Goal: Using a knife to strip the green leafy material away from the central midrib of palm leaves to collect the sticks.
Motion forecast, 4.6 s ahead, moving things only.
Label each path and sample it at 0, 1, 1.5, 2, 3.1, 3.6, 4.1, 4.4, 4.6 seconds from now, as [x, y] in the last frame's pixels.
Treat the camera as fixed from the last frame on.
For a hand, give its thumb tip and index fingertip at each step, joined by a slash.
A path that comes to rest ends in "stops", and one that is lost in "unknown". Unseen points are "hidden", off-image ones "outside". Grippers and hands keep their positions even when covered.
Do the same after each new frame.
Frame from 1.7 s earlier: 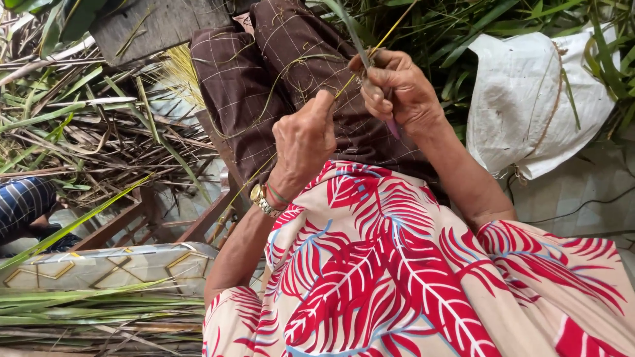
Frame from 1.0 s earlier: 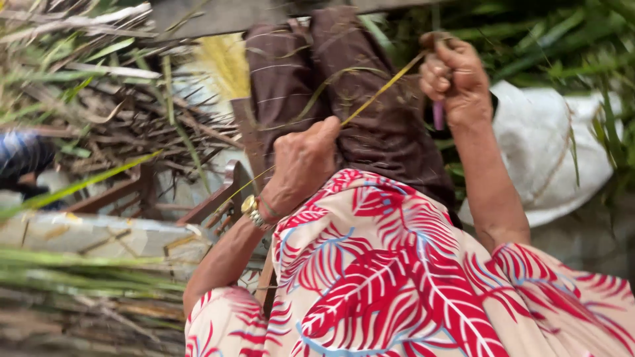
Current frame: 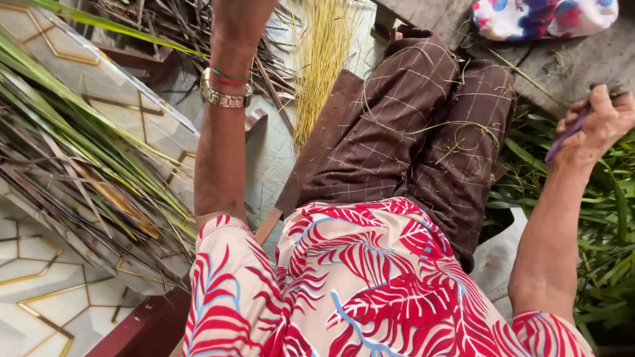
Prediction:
knife with purple handle: [571, 131] [574, 131] [573, 131] [575, 128] [527, 114] [505, 132] [514, 141] [526, 149] [522, 147]
palm leaf with yellow midrib: hidden hidden hidden hidden [525, 44] [547, 76] [551, 86] [564, 86] [554, 81]
left hand: outside [297, 76]/[301, 65] unknown
right hand: [603, 90]/[599, 94] [604, 86]/[594, 93] [604, 87]/[597, 89] [605, 86]/[597, 89] [516, 130]/[509, 136] [499, 140]/[494, 147] [505, 149]/[500, 156] [518, 157]/[515, 173] [514, 155]/[513, 169]

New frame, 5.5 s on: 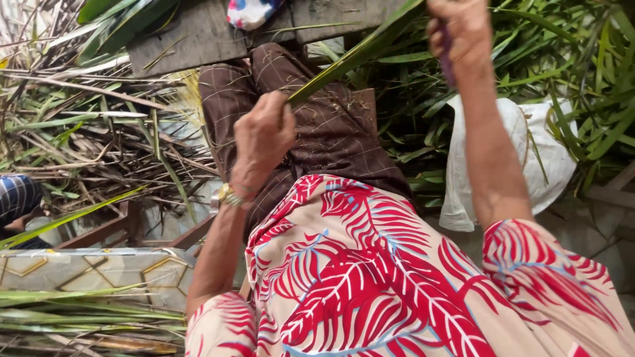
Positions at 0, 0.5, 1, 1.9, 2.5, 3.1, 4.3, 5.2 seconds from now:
knife with purple handle: [446, 45] [544, 85] [622, 117] [477, 28] [391, 84] [406, 71] [434, 88] [457, 95]
palm leaf with yellow midrib: [357, 54] [334, 30] [329, 25] [412, 3] [415, 47] [413, 54] [358, 105] [335, 111]
left hand: [282, 107]/[286, 112] [239, 78]/[240, 78] [283, 32]/[282, 31] [395, 35]/[397, 28] [388, 78]/[392, 86] [378, 93]/[378, 99] [254, 179]/[257, 182] [184, 199]/[187, 196]

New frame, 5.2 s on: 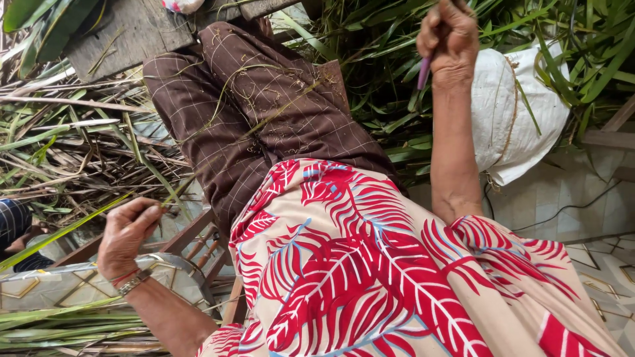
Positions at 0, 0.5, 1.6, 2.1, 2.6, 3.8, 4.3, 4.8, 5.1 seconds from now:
knife with purple handle: [427, 61] [486, 51] [318, 80] [319, 80] [376, 69] [384, 75] [394, 72] [441, 51] [465, 35]
palm leaf with yellow midrib: [298, 97] [90, 158] [338, 44] [336, 43] [326, 78] [314, 89] [308, 96] [303, 97] [149, 167]
left hand: [159, 209]/[162, 205] [75, 195]/[81, 199] [309, 86]/[311, 89] [307, 91]/[309, 91] [286, 129]/[288, 133] [249, 148]/[249, 154] [226, 163]/[227, 166] [177, 181]/[180, 183] [136, 169]/[137, 173]
right hand: outside/[441, 7] outside/[512, 5] [321, 94]/[310, 74] [321, 92]/[309, 75] [380, 19]/[367, 17] [386, 32]/[373, 25] [401, 26]/[387, 19] outside [475, 0]/outside

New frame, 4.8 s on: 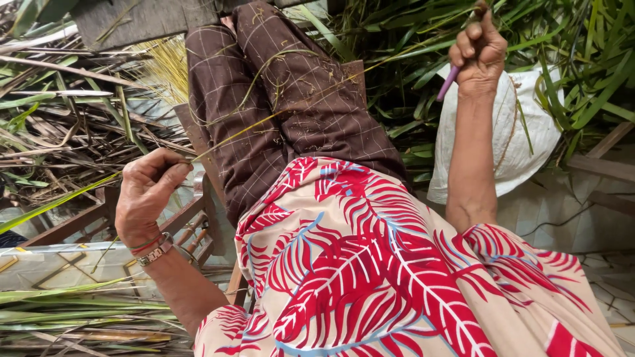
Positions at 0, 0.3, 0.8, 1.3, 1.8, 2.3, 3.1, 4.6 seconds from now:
knife with purple handle: [457, 63] [479, 50] [452, 83] [372, 49] [337, 20] [336, 45] [408, 30] [429, 30]
palm leaf with yellow midrib: [322, 93] [159, 150] [171, 105] [194, 19] [255, 46] [317, 57] [349, 69] [351, 86]
left hand: [185, 167]/[188, 169] [145, 150]/[146, 155] outside outside [171, 93]/[169, 88] [303, 70]/[308, 80] [308, 108]/[312, 124] [312, 115]/[310, 123]
right hand: [489, 10]/[479, 4] [493, 18]/[486, 15] [439, 79]/[457, 82] [367, 66]/[362, 51] [330, 16]/outside [328, 55]/[320, 41] [400, 27]/[390, 19] [423, 21]/[423, 7]

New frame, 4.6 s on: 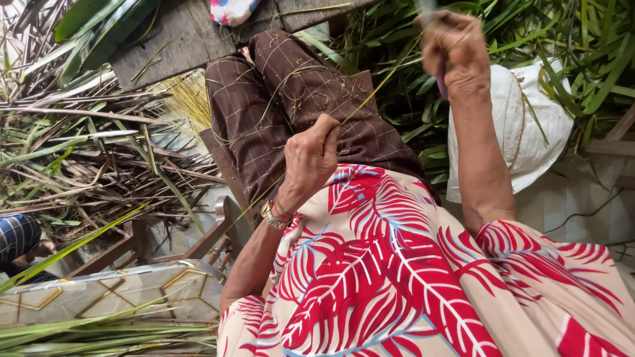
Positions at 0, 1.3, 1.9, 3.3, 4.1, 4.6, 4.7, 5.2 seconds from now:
knife with purple handle: [434, 40] [476, 43] [403, 63] [431, 48] [368, 105] [404, 60] [389, 71] [382, 86]
palm leaf with yellow midrib: [369, 97] [335, 79] [367, 102] [375, 109] [360, 123] [372, 113] [372, 108] [366, 106]
left hand: [336, 128]/[334, 135] [304, 124]/[304, 128] [338, 134]/[341, 141] [330, 163]/[330, 175] [330, 159]/[336, 168] [345, 150]/[350, 156] [361, 129]/[362, 128] [353, 125]/[354, 133]
right hand: [427, 33]/[426, 21] [472, 18]/[465, 13] [400, 74]/[389, 69] [431, 54]/[416, 47] [373, 117]/[368, 104] [406, 74]/[392, 72] [395, 84]/[382, 86] [390, 98]/[378, 76]

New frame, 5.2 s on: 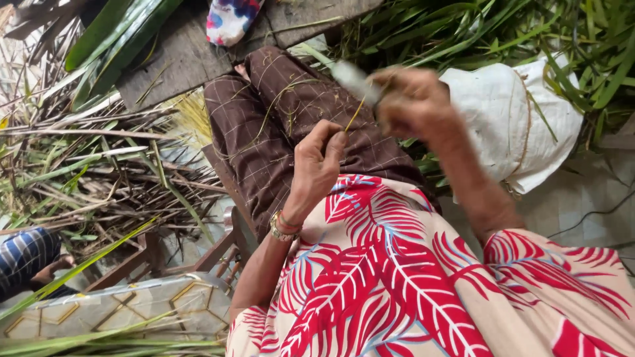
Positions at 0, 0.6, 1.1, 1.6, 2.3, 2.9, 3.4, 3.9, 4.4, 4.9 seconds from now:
knife with purple handle: [369, 95] [445, 74] [411, 80] [411, 66] [348, 93] [381, 62] [396, 47] [378, 64] [396, 49] [452, 25]
palm leaf with yellow midrib: [354, 116] [337, 134] [247, 178] [324, 84] [368, 53] [356, 87] [355, 80] [351, 92] [350, 93] [360, 88]
left hand: [342, 135]/[344, 143] [318, 158]/[318, 166] [203, 184]/[188, 166] [384, 150]/[385, 144] [342, 105]/[344, 103] [333, 118]/[331, 118] [322, 122]/[322, 115] [318, 125]/[323, 127] [307, 142]/[308, 146] [291, 160]/[291, 163]
right hand: [376, 108]/[365, 86] [456, 27]/[447, 31] [406, 76]/[399, 79] [408, 63]/[400, 61] [353, 103]/[343, 82] [375, 67]/[363, 59] [389, 48]/[376, 35] [375, 69]/[362, 65] [389, 48]/[379, 44] outside

